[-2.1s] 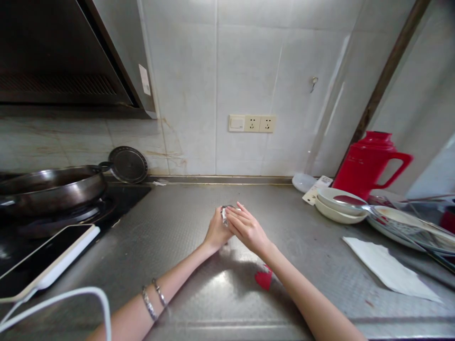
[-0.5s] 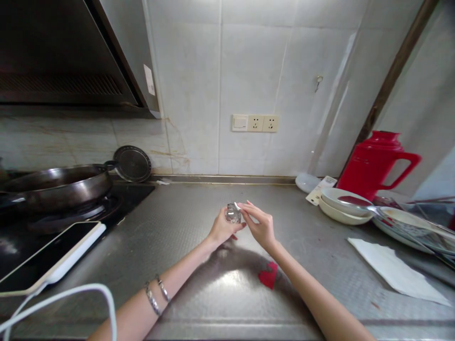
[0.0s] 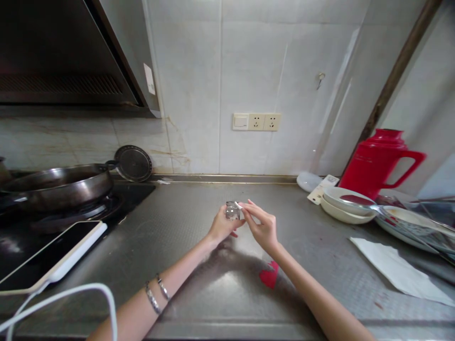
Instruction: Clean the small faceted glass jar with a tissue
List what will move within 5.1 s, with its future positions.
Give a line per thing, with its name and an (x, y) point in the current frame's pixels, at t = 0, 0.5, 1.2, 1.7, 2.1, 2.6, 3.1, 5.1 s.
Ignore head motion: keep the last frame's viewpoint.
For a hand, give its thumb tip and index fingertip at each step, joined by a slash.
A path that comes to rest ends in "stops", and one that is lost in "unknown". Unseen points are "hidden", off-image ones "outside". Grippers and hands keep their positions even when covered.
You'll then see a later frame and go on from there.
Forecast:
small folded white tissue: (239, 206) (235, 211) (238, 201) (246, 199) (244, 203) (244, 203) (239, 204) (243, 201)
left hand: (248, 221)/(238, 210) (243, 215)/(231, 206) (244, 218)/(235, 206) (250, 234)/(233, 197) (246, 228)/(233, 203) (248, 233)/(236, 207) stops
right hand: (245, 212)/(238, 208) (241, 217)/(234, 214) (237, 215)/(236, 199) (245, 207)/(241, 197) (242, 208)/(238, 201) (245, 205)/(242, 205) (246, 210)/(237, 205) (252, 208)/(242, 203)

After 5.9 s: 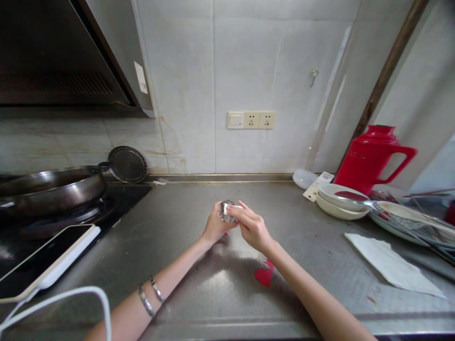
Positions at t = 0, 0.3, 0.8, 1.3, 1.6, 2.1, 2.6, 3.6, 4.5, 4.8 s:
small folded white tissue: (226, 208) (232, 202) (223, 211) (228, 208) (230, 204) (239, 200) (235, 202) (234, 204) (226, 204) (222, 211)
right hand: (241, 217)/(226, 212) (243, 210)/(232, 204) (239, 222)/(221, 215) (243, 217)/(227, 210) (242, 212)/(232, 206) (248, 209)/(237, 203) (246, 208)/(236, 203) (246, 212)/(232, 205) (241, 215)/(226, 207) (235, 221)/(219, 215)

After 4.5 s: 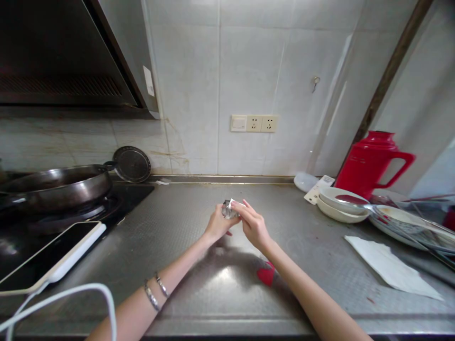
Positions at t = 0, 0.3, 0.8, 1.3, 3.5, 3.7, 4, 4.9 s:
small folded white tissue: (230, 204) (226, 211) (233, 205) (242, 198) (231, 207) (228, 211) (227, 213) (235, 204)
left hand: (242, 217)/(230, 208) (237, 216)/(225, 205) (239, 214)/(227, 205) (239, 213)/(227, 206) (243, 229)/(234, 206) (241, 227)/(231, 206) (239, 226)/(229, 204) (245, 226)/(236, 207)
right hand: (244, 215)/(230, 207) (238, 221)/(224, 214) (244, 215)/(233, 207) (248, 208)/(239, 203) (236, 214)/(228, 208) (236, 218)/(224, 212) (238, 220)/(224, 214) (242, 211)/(234, 206)

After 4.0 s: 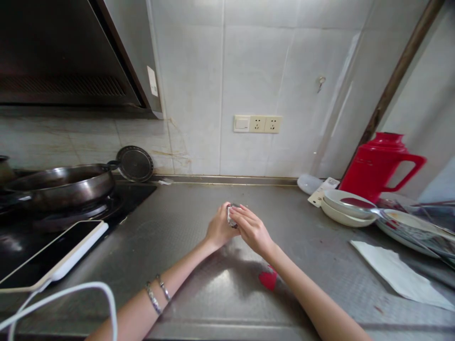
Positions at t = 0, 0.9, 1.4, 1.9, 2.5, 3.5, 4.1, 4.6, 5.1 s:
small folded white tissue: (229, 214) (238, 206) (233, 213) (237, 206) (231, 215) (242, 204) (237, 205) (230, 211) (226, 219)
left hand: (241, 228)/(231, 205) (248, 228)/(238, 209) (242, 221)/(233, 209) (246, 226)/(236, 212) (242, 223)/(237, 215) (246, 221)/(243, 213) (226, 204)/(240, 215) (225, 207)/(240, 217) (224, 208)/(233, 219)
right hand: (240, 222)/(226, 216) (244, 213)/(237, 208) (240, 222)/(230, 215) (245, 216)/(235, 208) (240, 222)/(227, 217) (246, 208)/(242, 208) (241, 212)/(236, 209) (235, 219)/(228, 216) (228, 230)/(222, 226)

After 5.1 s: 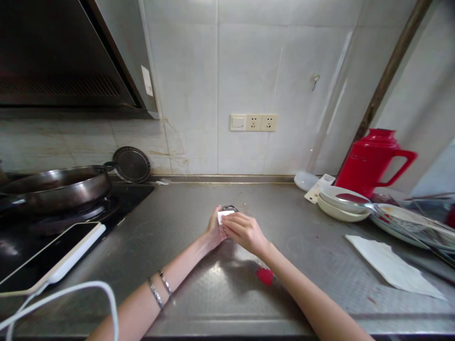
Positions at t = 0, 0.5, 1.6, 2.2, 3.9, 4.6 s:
small folded white tissue: (223, 217) (223, 218) (230, 209) (233, 206) (224, 220) (234, 208)
right hand: (226, 228)/(219, 225) (227, 233)/(219, 230) (236, 220)/(228, 216) (242, 213)/(235, 210) (235, 232)/(223, 230) (243, 217)/(232, 208)

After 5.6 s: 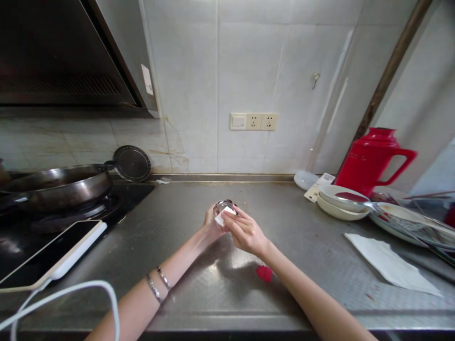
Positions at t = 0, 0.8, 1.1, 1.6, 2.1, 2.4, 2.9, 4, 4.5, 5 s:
small faceted glass jar: hidden (230, 219) (229, 221) (231, 217) (227, 212) (224, 211) (220, 210) (230, 223) (228, 219) hidden
small folded white tissue: (223, 216) (232, 206) (225, 210) (220, 217) (220, 217) (223, 216) (226, 211) (225, 212) (230, 207) (223, 210)
right hand: (235, 227)/(220, 224) (241, 211)/(233, 207) (235, 217)/(225, 211) (229, 226)/(216, 220) (225, 229)/(215, 225) (230, 227)/(220, 223) (235, 224)/(224, 218) (233, 220)/(223, 213) (238, 216)/(228, 209) (230, 219)/(220, 213)

